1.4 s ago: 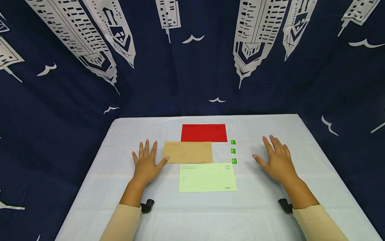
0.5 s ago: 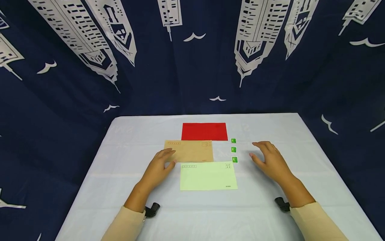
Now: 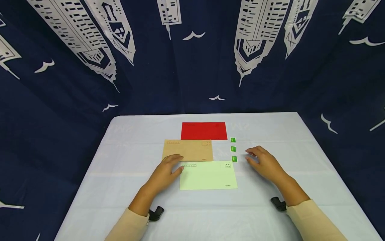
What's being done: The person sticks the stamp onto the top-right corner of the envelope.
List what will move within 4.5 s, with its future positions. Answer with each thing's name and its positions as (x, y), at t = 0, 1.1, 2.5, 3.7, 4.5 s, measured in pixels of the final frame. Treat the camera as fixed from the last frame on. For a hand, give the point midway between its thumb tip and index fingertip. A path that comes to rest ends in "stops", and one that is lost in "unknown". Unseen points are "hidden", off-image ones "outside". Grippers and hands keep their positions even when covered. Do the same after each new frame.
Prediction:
left hand: (188, 163) (197, 175) (198, 180) stops
right hand: (251, 155) (243, 159) (241, 157) (243, 156) (245, 155)

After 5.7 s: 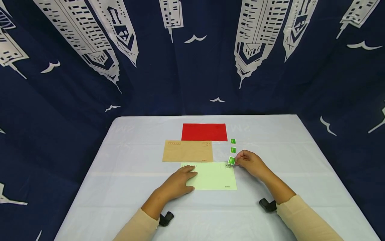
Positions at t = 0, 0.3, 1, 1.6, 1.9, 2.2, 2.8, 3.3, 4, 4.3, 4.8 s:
green postage stamp: (232, 161) (230, 161) (227, 164) (225, 165) stops
right hand: (241, 160) (239, 161) (236, 162) (234, 163) (233, 164) (232, 164) stops

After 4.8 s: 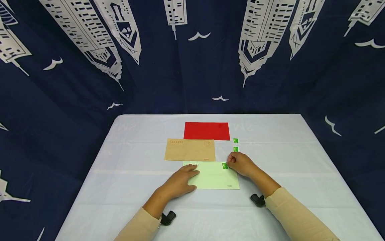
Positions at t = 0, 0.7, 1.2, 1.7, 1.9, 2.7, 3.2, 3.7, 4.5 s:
right hand: (232, 164) (233, 161) (234, 160) (240, 154) (242, 154) (244, 149) stops

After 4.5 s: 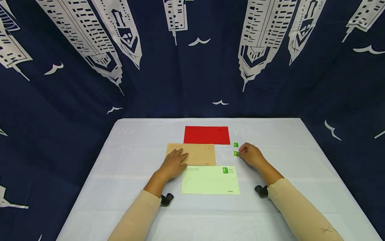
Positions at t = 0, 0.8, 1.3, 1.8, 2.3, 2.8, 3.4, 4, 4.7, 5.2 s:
green postage stamp: (236, 154) (236, 152) (234, 149) (230, 147) (226, 148) (221, 149) (216, 149) (213, 149) (210, 148) (209, 148)
right hand: (244, 152) (244, 150) (242, 147) (238, 146) (235, 147) (229, 148) (225, 147) (221, 147) (218, 146) (216, 146)

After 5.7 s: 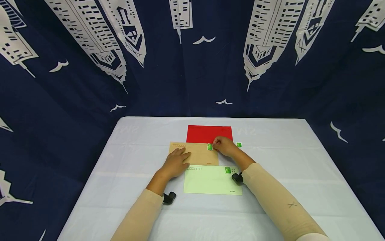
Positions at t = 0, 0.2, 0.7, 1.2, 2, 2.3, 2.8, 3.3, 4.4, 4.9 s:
right hand: (217, 146) (217, 145) (216, 145) (216, 146) (217, 145) (218, 144) (215, 147) (215, 149) (222, 141) (227, 138)

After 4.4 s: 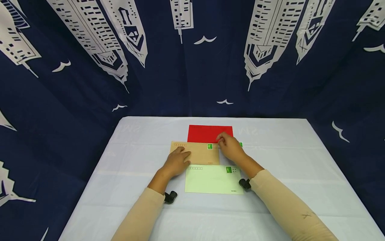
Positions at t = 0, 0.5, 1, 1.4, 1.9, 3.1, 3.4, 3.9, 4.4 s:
left hand: (194, 157) (195, 151) (199, 143) (202, 140) (204, 137) (206, 135) stops
right hand: (223, 141) (228, 138) (235, 137) (241, 137) (247, 139) (248, 143) stops

